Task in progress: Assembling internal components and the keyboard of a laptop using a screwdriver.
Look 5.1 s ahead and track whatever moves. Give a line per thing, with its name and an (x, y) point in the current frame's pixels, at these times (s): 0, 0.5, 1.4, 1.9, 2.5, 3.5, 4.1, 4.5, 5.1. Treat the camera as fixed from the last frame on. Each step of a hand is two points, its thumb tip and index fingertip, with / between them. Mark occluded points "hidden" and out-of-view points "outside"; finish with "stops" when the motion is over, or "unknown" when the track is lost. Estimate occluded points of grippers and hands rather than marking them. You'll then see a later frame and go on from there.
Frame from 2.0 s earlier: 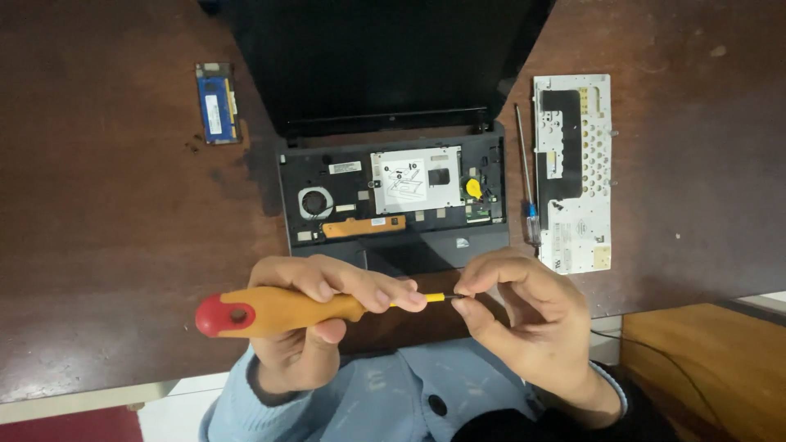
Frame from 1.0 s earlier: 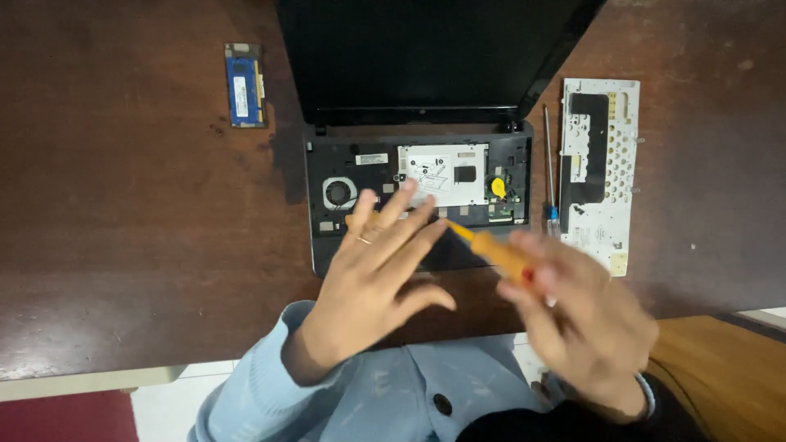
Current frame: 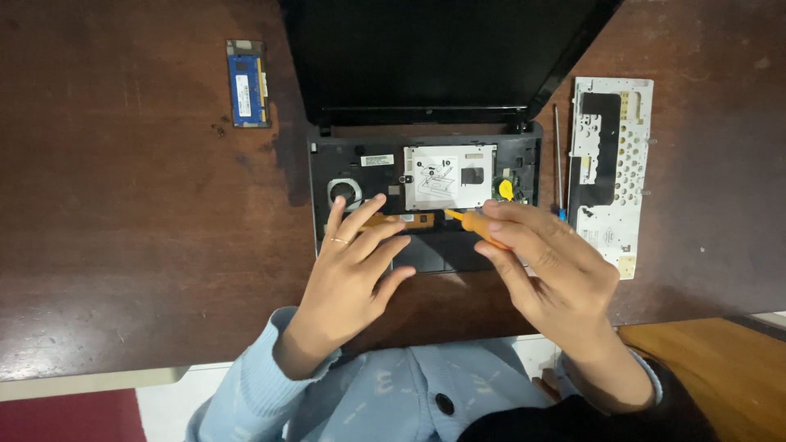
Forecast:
orange screwdriver with red cap: (479, 226) (571, 221) (598, 271) (600, 301) (605, 330) (518, 231) (465, 219) (484, 219) (488, 209)
tiny black screw: hidden hidden (458, 237) (455, 279) (447, 271) (449, 216) hidden hidden hidden
left hand: (413, 265)/(407, 240) (427, 221)/(451, 214) (454, 237)/(448, 234) (453, 285)/(441, 274) (451, 278)/(445, 267) (408, 242)/(402, 231) (395, 234)/(387, 218) (469, 225)/(475, 210) (478, 215)/(463, 209)
right hand: (483, 244)/(491, 225) (581, 231)/(616, 206) (631, 288)/(675, 265) (646, 316)/(707, 292) (647, 337)/(721, 342) (531, 240)/(556, 214) (474, 242)/(475, 211) (449, 196)/(518, 234) (445, 250)/(537, 222)

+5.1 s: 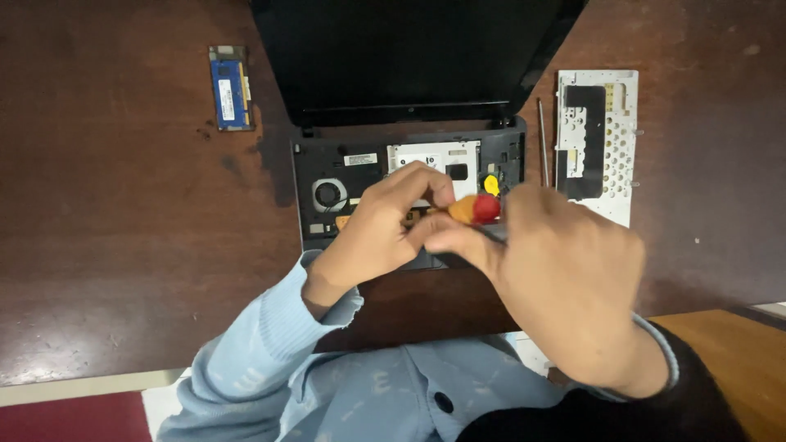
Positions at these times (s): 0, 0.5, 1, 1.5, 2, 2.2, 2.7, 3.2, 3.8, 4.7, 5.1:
orange screwdriver with red cap: (465, 210) (461, 230) (455, 231) (450, 231) (407, 235) (371, 234) (323, 243) (317, 292) (255, 310) (425, 179) (368, 163)
tiny black screw: hidden hidden hidden hidden hidden hidden hidden (465, 270) (414, 264) (362, 165) hidden
left hand: (456, 217)/(442, 211) (460, 232)/(467, 218) (459, 248)/(461, 202) (447, 241)/(463, 215) (431, 242)/(432, 222) (406, 236)/(392, 217) (359, 239)/(333, 220) (339, 299)/(329, 268) (295, 318)/(285, 289) (393, 230)/(361, 197) (384, 225)/(361, 189)
right hand: (423, 252)/(514, 222) (428, 221)/(500, 249) (443, 211)/(503, 245) (441, 243)/(464, 222) (609, 205)/(598, 188) (585, 211)/(579, 199) (583, 208)/(579, 203) (474, 277)/(493, 257) (412, 277)/(420, 245) (436, 204)/(454, 160) (375, 179)/(371, 155)

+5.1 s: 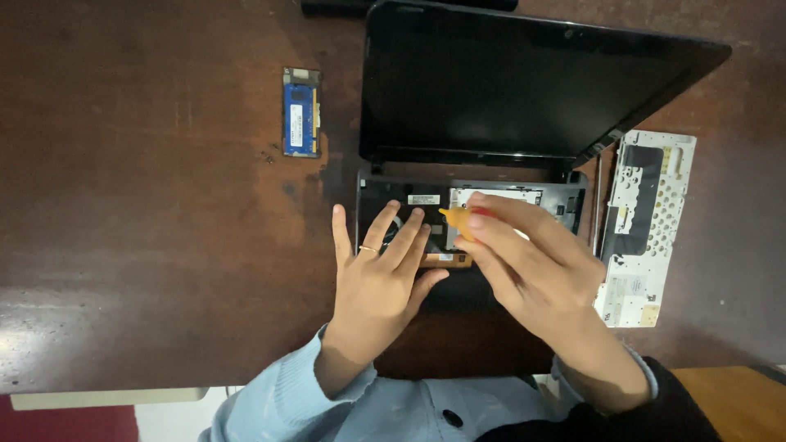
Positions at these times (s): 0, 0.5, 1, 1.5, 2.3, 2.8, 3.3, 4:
orange screwdriver with red cap: (462, 220) (491, 221) (487, 222) (487, 220) hidden hidden (478, 258) hidden
left hand: (446, 266)/(425, 227) (475, 225)/(478, 213) (486, 228)/(489, 217) (474, 231)/(486, 215) (469, 220)/(499, 216) (476, 224)/(484, 223) (487, 258)/(475, 238) (476, 245)/(478, 239)
right hand: (464, 235)/(471, 216) (451, 217)/(516, 212) (438, 219)/(521, 234) (464, 204)/(518, 233) (517, 259)/(463, 226) (504, 259)/(475, 201) (441, 277)/(495, 240) (464, 266)/(474, 198)

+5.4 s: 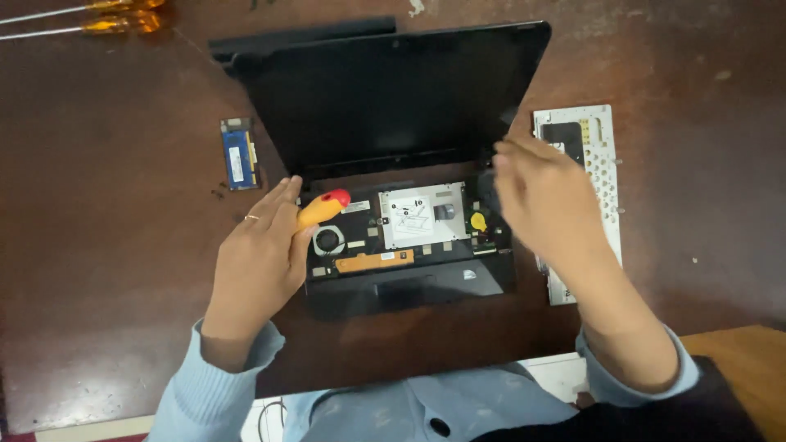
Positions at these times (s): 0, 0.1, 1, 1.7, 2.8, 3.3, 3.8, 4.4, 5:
orange screwdriver with red cap: (314, 211) (313, 211) (322, 234) (339, 235) (316, 261) (296, 310) (246, 318) (219, 319) (321, 344)
tiny black screw: hidden hidden hidden hidden hidden (439, 277) (391, 281) (362, 279) (342, 266)
left hand: (315, 224)/(299, 213) (314, 224)/(301, 213) (321, 314)/(302, 225) (317, 321)/(305, 244) (356, 255)/(356, 238) (321, 314)/(331, 296) (272, 319)/(285, 304) (245, 320)/(258, 306) (286, 355)/(336, 299)
right hand: (493, 165)/(491, 160) (510, 165)/(501, 154) (491, 291)/(482, 177) (598, 263)/(619, 222) (577, 237)/(576, 237) (445, 286)/(444, 277) (393, 287)/(388, 275) (364, 287)/(361, 279) (339, 375)/(323, 336)

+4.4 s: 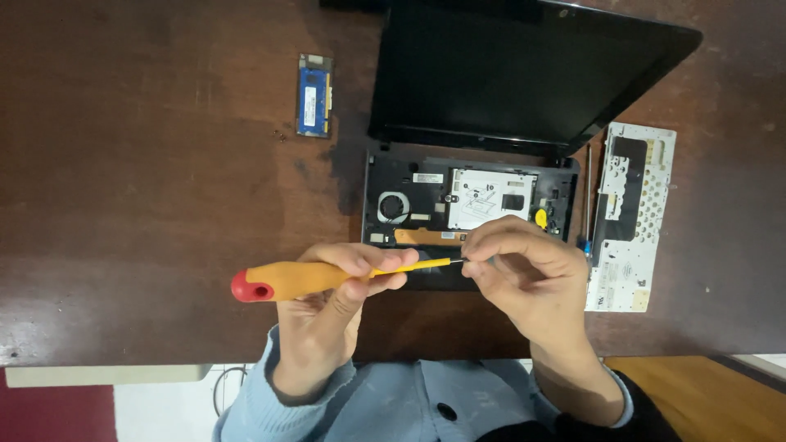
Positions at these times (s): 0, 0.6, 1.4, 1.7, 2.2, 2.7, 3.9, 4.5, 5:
orange screwdriver with red cap: (325, 275) (440, 320) (468, 237) (434, 232) (441, 239) hidden (435, 241) (420, 234) (408, 229)
tiny black screw: (465, 259) (440, 241) (409, 220) hidden hidden hidden hidden hidden hidden
left hand: (357, 281)/(367, 269) (431, 326)/(457, 274) (432, 274)/(387, 220) (420, 258)/(386, 207) (444, 245)/(457, 233) (436, 235)/(443, 230) (443, 258)/(456, 216) (426, 248)/(432, 249) (413, 235)/(425, 225)
right hand: (463, 267)/(467, 258) (427, 355)/(458, 311) (463, 252)/(483, 223) (444, 267)/(436, 216) (445, 268)/(442, 201) (456, 262)/(438, 205) (452, 242)/(450, 252) (431, 261)/(408, 250) (408, 280)/(463, 228)

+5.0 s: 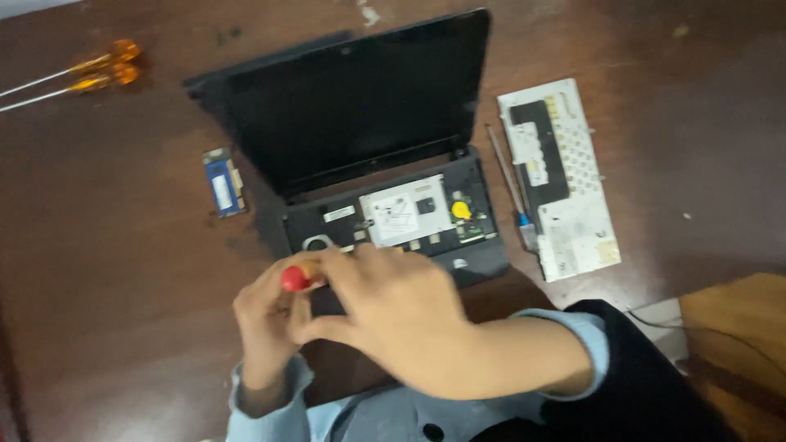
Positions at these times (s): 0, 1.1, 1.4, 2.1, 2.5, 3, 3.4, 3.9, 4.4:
orange screwdriver with red cap: (301, 274) (302, 303) (317, 298) (266, 340) (215, 362) (322, 291) (299, 243) (258, 256) (268, 247)
tiny black screw: hidden hidden hidden (414, 295) (360, 306) (298, 271) (254, 247) hidden hidden
left hand: (314, 276)/(325, 263) (311, 308)/(301, 285) (326, 301)/(315, 280) (273, 346)/(271, 319) (227, 368)/(233, 340) (315, 324)/(291, 278) (311, 288)/(288, 267) (273, 276)/(262, 239) (270, 253)/(280, 220)
right hand: (310, 320)/(348, 256) (568, 230)/(566, 217) (559, 216)/(553, 215) (416, 303)/(417, 292) (364, 313)/(360, 299) (344, 338)/(327, 308) (309, 256)/(302, 229) (259, 276)/(261, 252) (293, 240)/(259, 241)

